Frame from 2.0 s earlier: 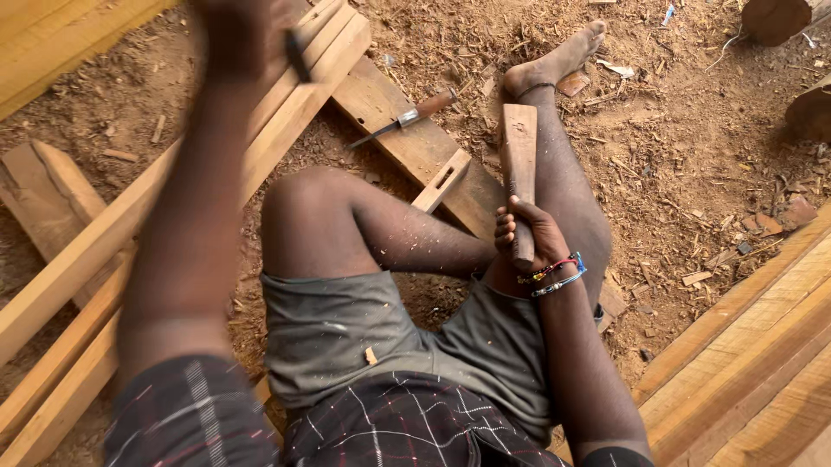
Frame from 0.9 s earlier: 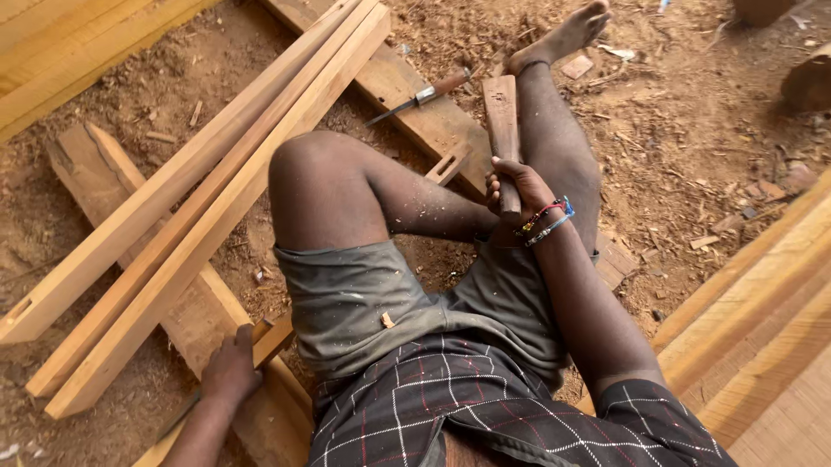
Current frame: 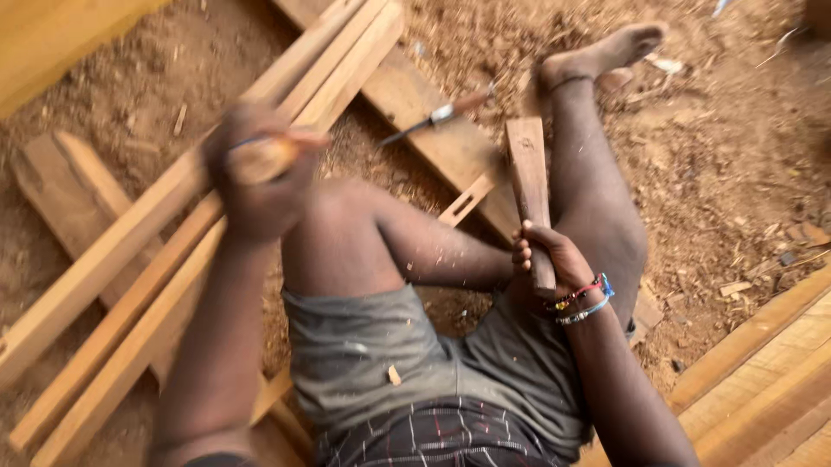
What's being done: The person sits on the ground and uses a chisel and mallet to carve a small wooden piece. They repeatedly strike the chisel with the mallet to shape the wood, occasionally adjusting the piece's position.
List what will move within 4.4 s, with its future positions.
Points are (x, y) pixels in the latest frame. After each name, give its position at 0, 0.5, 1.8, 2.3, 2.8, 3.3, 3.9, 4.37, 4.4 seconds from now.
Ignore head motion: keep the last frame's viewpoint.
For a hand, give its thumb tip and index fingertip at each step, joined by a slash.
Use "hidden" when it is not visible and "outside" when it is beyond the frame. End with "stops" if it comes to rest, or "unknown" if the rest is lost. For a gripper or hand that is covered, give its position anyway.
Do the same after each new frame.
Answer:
wooden mallet: (530, 192) (531, 188) (530, 185) (528, 184) (528, 185) (530, 181) outside (609, 113) (650, 98)
wide chisel with blue-marked blade: (275, 153) (466, 133) (435, 145) (431, 141) (429, 139) (433, 140) (487, 165) (501, 184) (500, 181)
left hand: (317, 142)/(286, 145) (485, 144)/(488, 97) (452, 103)/(443, 113) (444, 95)/(433, 107) (438, 90)/(426, 101) (445, 94)/(434, 106) (519, 158)/(505, 152) (529, 179)/(514, 177) (530, 179)/(515, 177)
right hand: (526, 223)/(520, 234) (531, 212)/(522, 222) (521, 213)/(518, 224) (520, 212)/(517, 224) (520, 214)/(516, 225) (521, 217)/(517, 227) (732, 178)/(747, 158) (638, 190)/(664, 192) (649, 188)/(678, 190)

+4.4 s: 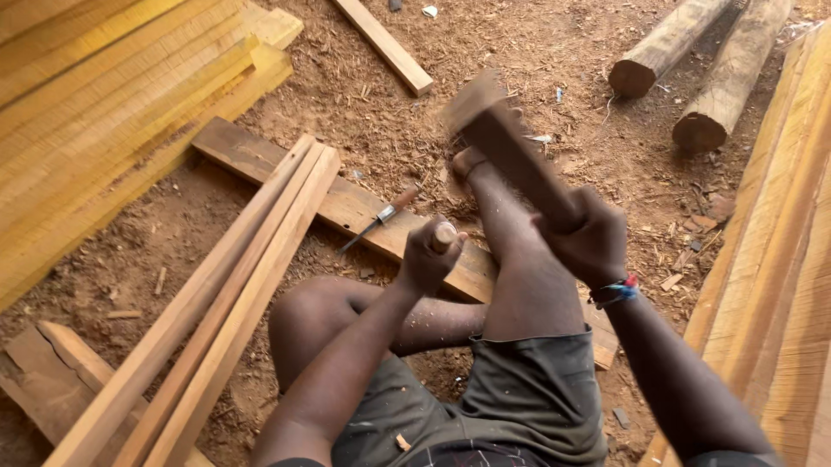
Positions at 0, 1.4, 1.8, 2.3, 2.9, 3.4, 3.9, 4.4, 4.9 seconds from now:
wooden mallet: (512, 156) (627, 125) (503, 182) (484, 203) (534, 210) (561, 209) (548, 209) (565, 217) (554, 218)
wide chisel with blue-marked blade: (440, 243) (435, 233) (440, 239) (441, 249) (418, 230) (399, 224) (381, 222) (404, 223) (407, 223)
left hand: (461, 235)/(450, 236) (457, 228)/(447, 230) (459, 235)/(452, 235) (463, 246)/(458, 242) (441, 219)/(435, 225) (409, 189)/(409, 196) (410, 220)/(398, 221) (432, 221)/(420, 220) (432, 220)/(424, 222)
right hand: (539, 212)/(557, 207) (537, 188)/(553, 190) (543, 220)/(561, 208) (522, 252)/(535, 236) (535, 251)/(542, 252) (551, 241)/(553, 247) (547, 239)/(548, 247) (559, 236)/(556, 243) (546, 241)/(548, 248)

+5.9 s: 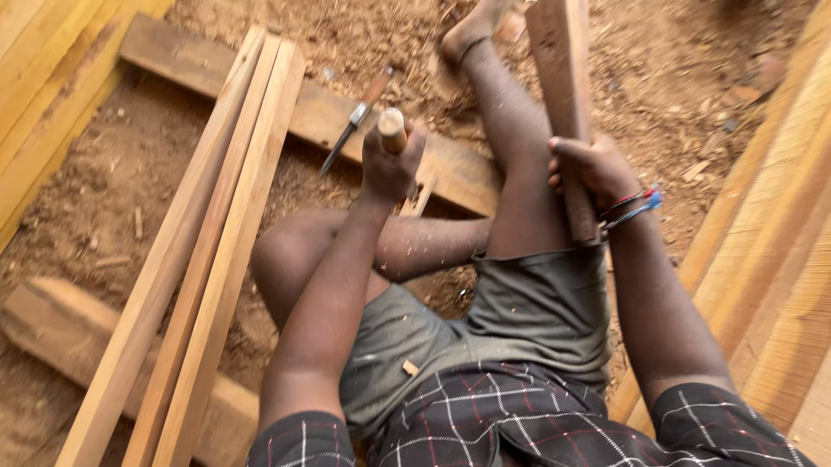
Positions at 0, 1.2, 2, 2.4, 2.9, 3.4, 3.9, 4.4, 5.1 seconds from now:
wooden mallet: (566, 97) outside (631, 111) (614, 74) (470, 144) (619, 76) (556, 97) outside (733, 21)
wide chisel with blue-marked blade: (393, 140) (425, 167) (417, 145) (410, 145) (410, 140) (409, 136) (456, 191) (409, 162) (412, 152)
left hand: (422, 132)/(414, 136) (452, 155)/(441, 161) (441, 138)/(431, 139) (441, 138)/(435, 134) (446, 150)/(443, 144) (438, 126)/(427, 133) (473, 192)/(464, 179) (435, 156)/(423, 163) (440, 155)/(428, 158)
right hand: (555, 144)/(558, 149) (663, 95)/(686, 82) (641, 76)/(641, 78) (590, 130)/(609, 131) (553, 135)/(565, 136) (628, 54)/(631, 63) (543, 173)/(554, 169) (651, 63)/(647, 50) (590, 82)/(605, 73)

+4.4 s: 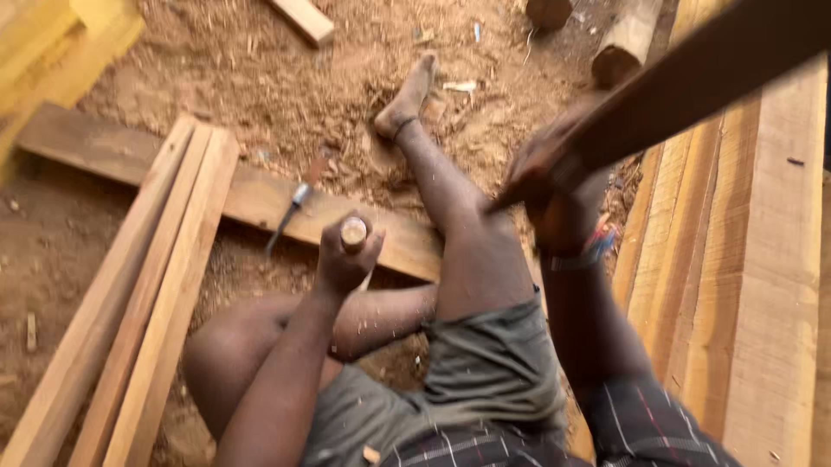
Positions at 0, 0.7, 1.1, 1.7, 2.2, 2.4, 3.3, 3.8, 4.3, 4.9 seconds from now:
wooden mallet: (682, 84) (606, 130) (447, 192) (477, 185) (461, 188) (465, 182) (464, 183) (462, 185) (465, 189) (473, 211)
wide chisel with blue-marked blade: (353, 240) (356, 231) (392, 261) (243, 254) (402, 270) (411, 276) (411, 270) (413, 273) (410, 274) (420, 266)
left hand: (379, 233)/(368, 239) (383, 231)/(372, 234) (414, 265)/(405, 257) (293, 230)/(285, 242) (443, 262)/(427, 261) (459, 272)/(442, 262) (459, 264)/(440, 255) (459, 270)/(442, 258) (457, 270)/(440, 257) (467, 259)/(449, 242)
right hand: (554, 159)/(549, 148) (509, 173)/(520, 165) (479, 251)/(483, 221) (486, 240)/(494, 234) (481, 247)/(483, 237) (484, 242)/(490, 237) (479, 239)/(480, 235) (478, 240)/(481, 236) (477, 241)/(482, 236) (468, 248)/(471, 246)

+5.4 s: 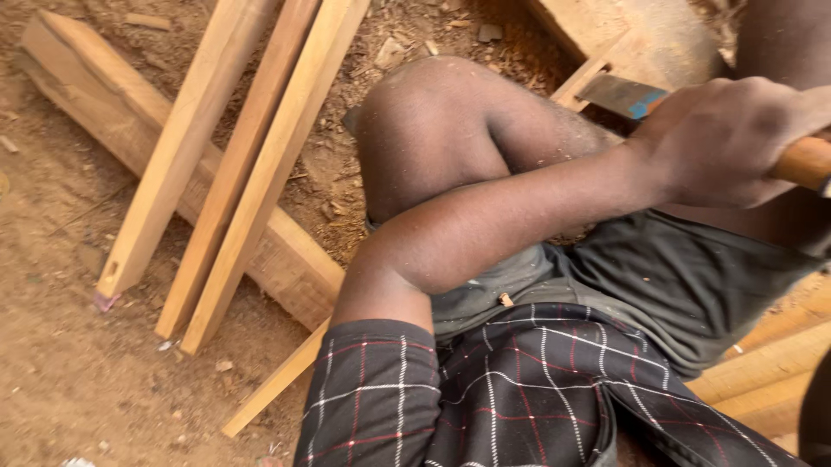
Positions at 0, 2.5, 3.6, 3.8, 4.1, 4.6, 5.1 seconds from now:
wide chisel with blue-marked blade: (714, 132) (664, 30) outside outside outside outside outside
left hand: (808, 165)/(822, 124) (712, 32)/(693, 38) outside outside outside outside outside

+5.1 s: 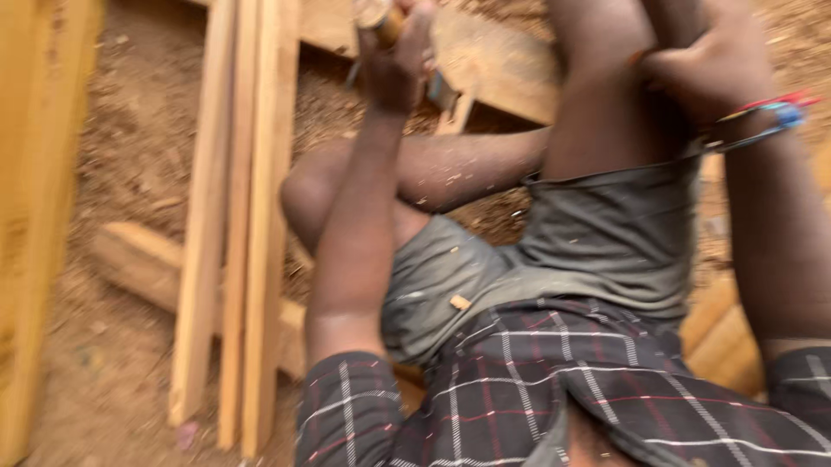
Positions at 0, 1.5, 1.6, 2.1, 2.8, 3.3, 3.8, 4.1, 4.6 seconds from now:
wooden mallet: (675, 23) (723, 33) (745, 36) (626, 34) (612, 23) (525, 11) outside outside outside
wide chisel with blue-marked blade: (405, 54) (464, 50) (489, 48) (503, 61) (486, 57) (480, 65) (473, 38) (455, 58) (457, 48)
left hand: (422, 12)/(410, 14) (498, 26)/(489, 42) (520, 35)/(516, 37) (516, 41)/(509, 47) (512, 39)/(508, 52) (509, 50)/(497, 48) (502, 28)/(489, 29) (483, 42)/(474, 39) (484, 43)/(472, 56)
right hand: (652, 63)/(675, 49) (683, 46)/(700, 26) (699, 48)/(728, 22) (689, 67)/(726, 57) (726, 46)/(763, 42) (676, 20)/(705, 18) outside/(713, 0) (651, 27)/(681, 16) outside

